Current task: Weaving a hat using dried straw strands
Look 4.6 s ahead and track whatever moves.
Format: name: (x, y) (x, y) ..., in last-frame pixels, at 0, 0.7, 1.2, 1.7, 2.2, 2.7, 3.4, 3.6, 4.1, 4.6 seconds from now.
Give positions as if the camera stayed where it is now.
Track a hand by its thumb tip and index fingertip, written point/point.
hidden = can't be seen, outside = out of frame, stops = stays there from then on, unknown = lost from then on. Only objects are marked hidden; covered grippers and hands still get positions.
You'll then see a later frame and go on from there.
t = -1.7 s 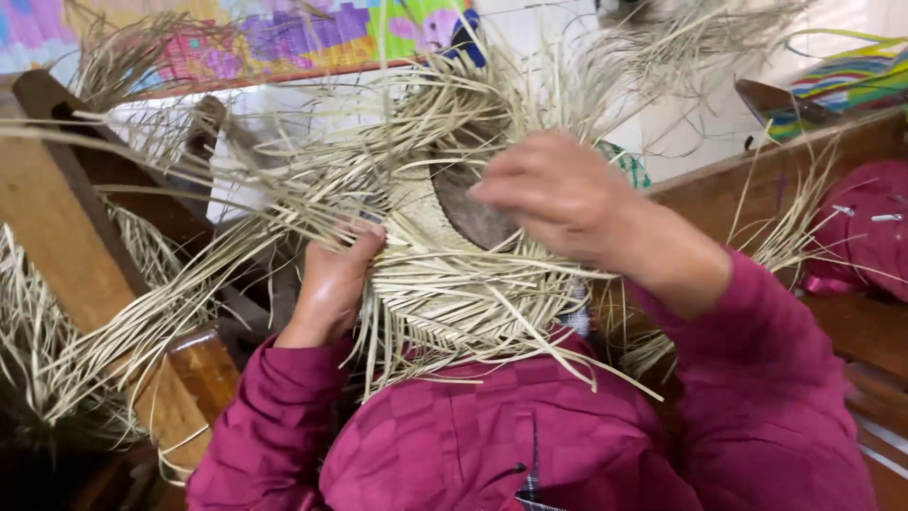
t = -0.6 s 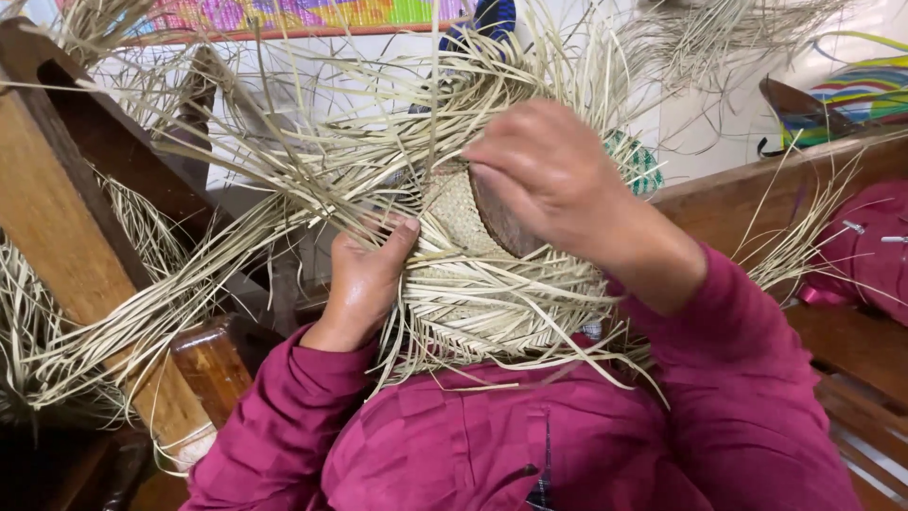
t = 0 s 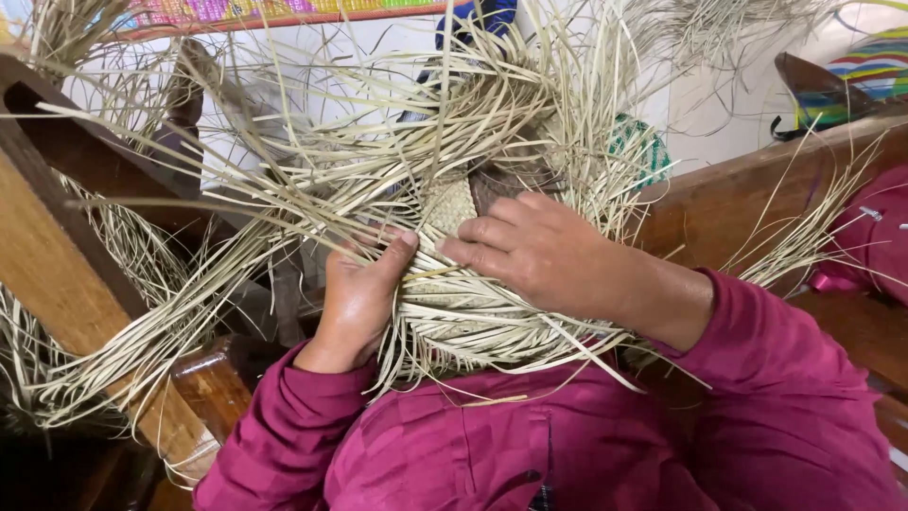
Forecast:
left hand: (412, 228)/(408, 229) (409, 224)/(405, 223) (407, 239)/(394, 209) (413, 234)/(402, 212) (415, 231)/(405, 218) (410, 236)/(400, 215) (409, 237)/(405, 241) (411, 237)/(414, 243) (409, 229)/(412, 230) (409, 229)/(412, 232)
right hand: (476, 266)/(448, 245) (515, 209)/(488, 186) (498, 158)/(465, 137) (495, 177)/(449, 140) (490, 158)/(422, 124) (501, 154)/(438, 136) (505, 180)/(482, 178) (525, 266)/(492, 232) (575, 303)/(542, 288) (550, 296)/(528, 287)

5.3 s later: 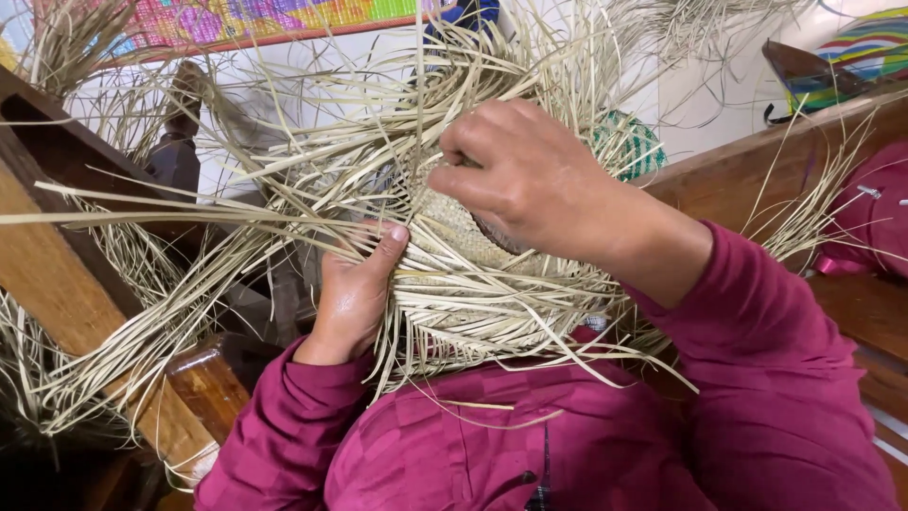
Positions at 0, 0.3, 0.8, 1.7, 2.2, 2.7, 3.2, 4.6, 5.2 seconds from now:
left hand: (401, 230)/(402, 231) (402, 230)/(401, 232) (395, 222)/(394, 220) (404, 254)/(400, 250) (409, 255)/(402, 248) (370, 252)/(379, 266) (399, 233)/(390, 249) (406, 225)/(405, 226) (407, 226)/(405, 226)
right hand: (460, 174)/(433, 173) (443, 190)/(425, 181) (721, 117)/(719, 115) (556, 234)/(542, 228) (425, 231)/(426, 224) (417, 231)/(425, 227) (445, 169)/(444, 172) (437, 217)/(425, 210) (435, 236)/(441, 218)

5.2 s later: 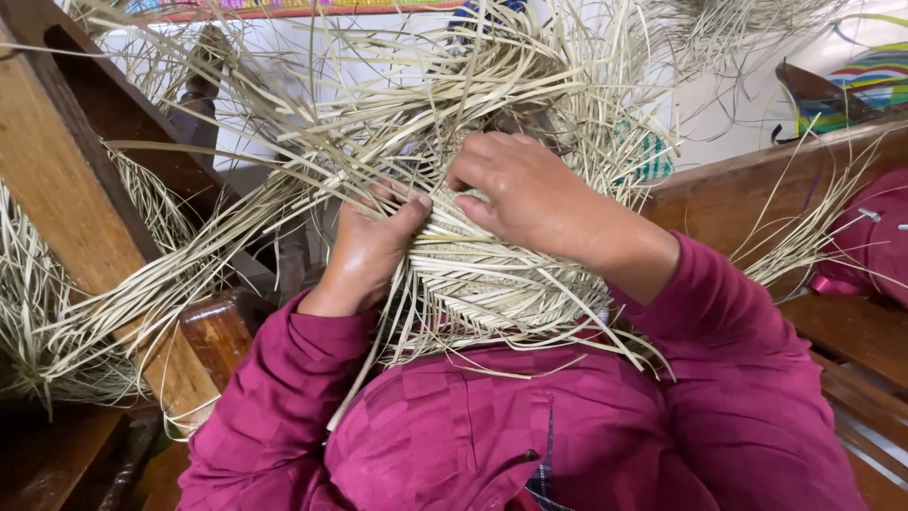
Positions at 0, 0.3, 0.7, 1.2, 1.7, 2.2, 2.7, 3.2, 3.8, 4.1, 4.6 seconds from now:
left hand: (429, 196)/(427, 196) (430, 193)/(425, 193) (430, 194)/(425, 196) (430, 191)/(425, 194) (427, 195)/(423, 196) (423, 187)/(422, 195) (439, 181)/(430, 184) (438, 172)/(419, 173) (445, 201)/(434, 185) (430, 183)/(422, 186) (429, 184)/(419, 198)
right hand: (458, 207)/(464, 190) (468, 189)/(470, 182) (474, 167)/(477, 160) (469, 172)/(468, 169) (453, 171)/(463, 173) (518, 161)/(522, 152) (464, 212)/(469, 204) (487, 177)/(479, 184) (449, 177)/(466, 189) (456, 159)/(481, 164) (575, 51)/(573, 85)

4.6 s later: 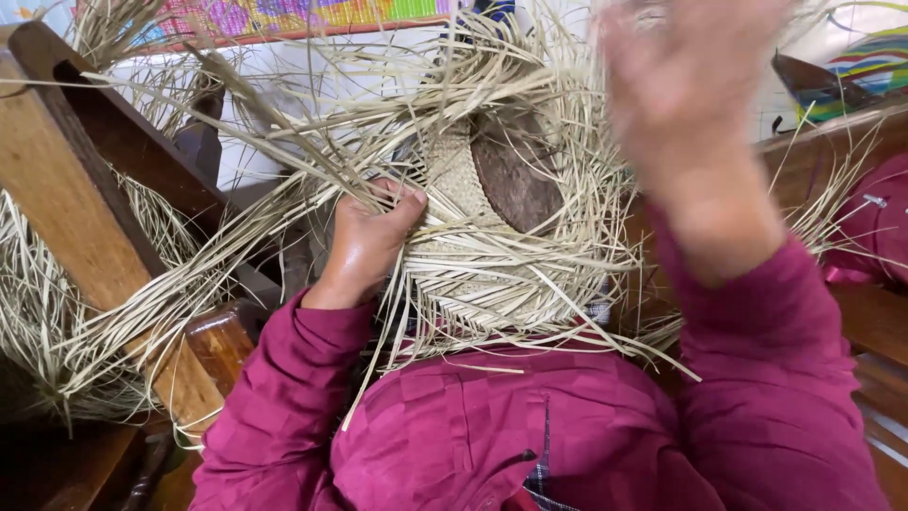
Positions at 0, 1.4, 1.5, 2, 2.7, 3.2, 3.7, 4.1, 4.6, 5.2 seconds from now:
left hand: (419, 191)/(409, 204) (423, 203)/(420, 200) (425, 203)/(423, 200) (416, 198)/(414, 199) (425, 195)/(426, 197) (421, 204)/(413, 198) (438, 187)/(433, 191) (424, 197)/(422, 200) (421, 195)/(421, 199) (425, 198)/(423, 185)
right hand: (539, 54)/(545, 87) (431, 187)/(428, 185) (438, 188)/(431, 190) (442, 190)/(428, 191) (442, 215)/(443, 208) (420, 192)/(414, 188) (430, 182)/(428, 182) (439, 189)/(432, 186) (447, 200)/(439, 196) (446, 168)/(461, 177)

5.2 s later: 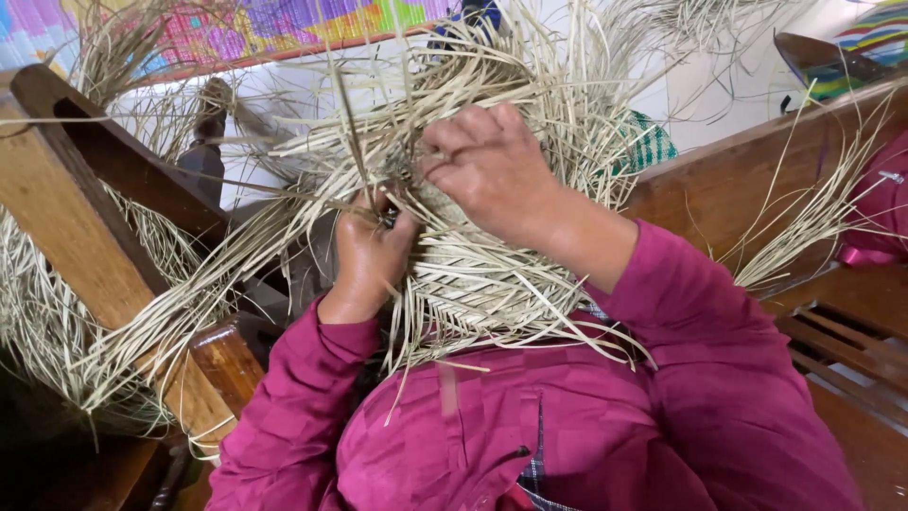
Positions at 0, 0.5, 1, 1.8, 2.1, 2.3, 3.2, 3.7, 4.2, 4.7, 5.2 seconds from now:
left hand: (411, 205)/(409, 193) (417, 203)/(407, 208) (434, 199)/(415, 201) (380, 251)/(341, 225) (397, 213)/(391, 222) (395, 215)/(394, 217) (397, 221)/(396, 218) (396, 223)/(395, 220) (398, 223)/(397, 220) (396, 213)/(398, 215) (406, 200)/(403, 212)
right hand: (423, 176)/(440, 183) (435, 216)/(445, 220) (449, 244)/(426, 264) (489, 259)/(470, 269) (485, 254)/(479, 258) (463, 237)/(482, 238) (421, 218)/(431, 203) (435, 224)/(425, 194) (397, 218)/(389, 210) (415, 239)/(420, 229) (401, 206)/(407, 200)

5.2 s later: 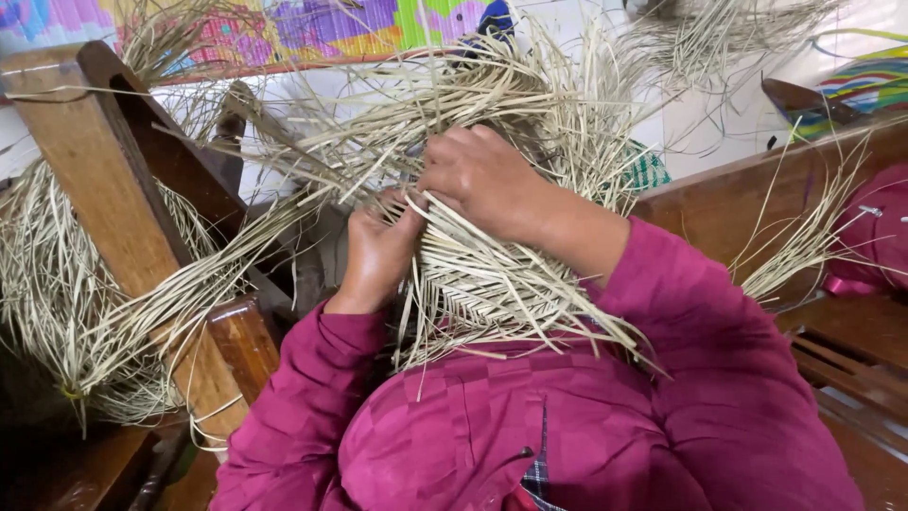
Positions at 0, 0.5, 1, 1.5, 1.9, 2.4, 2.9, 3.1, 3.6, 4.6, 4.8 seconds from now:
left hand: (428, 191)/(424, 203) (424, 195)/(424, 206) (425, 205)/(417, 213) (327, 129)/(338, 142) (407, 250)/(322, 209) (424, 244)/(405, 241) (403, 238)/(407, 251) (402, 242)/(406, 246) (401, 241)/(404, 252) (404, 241)/(410, 246) (404, 250)/(403, 252)
right hand: (424, 195)/(429, 190) (437, 213)/(443, 207) (422, 200)/(404, 177) (469, 241)/(452, 243) (467, 253)/(453, 250) (456, 262)/(441, 257) (442, 219)/(458, 213) (441, 220)/(456, 209) (429, 220)/(415, 221) (408, 250)/(413, 249) (382, 254)/(393, 235)

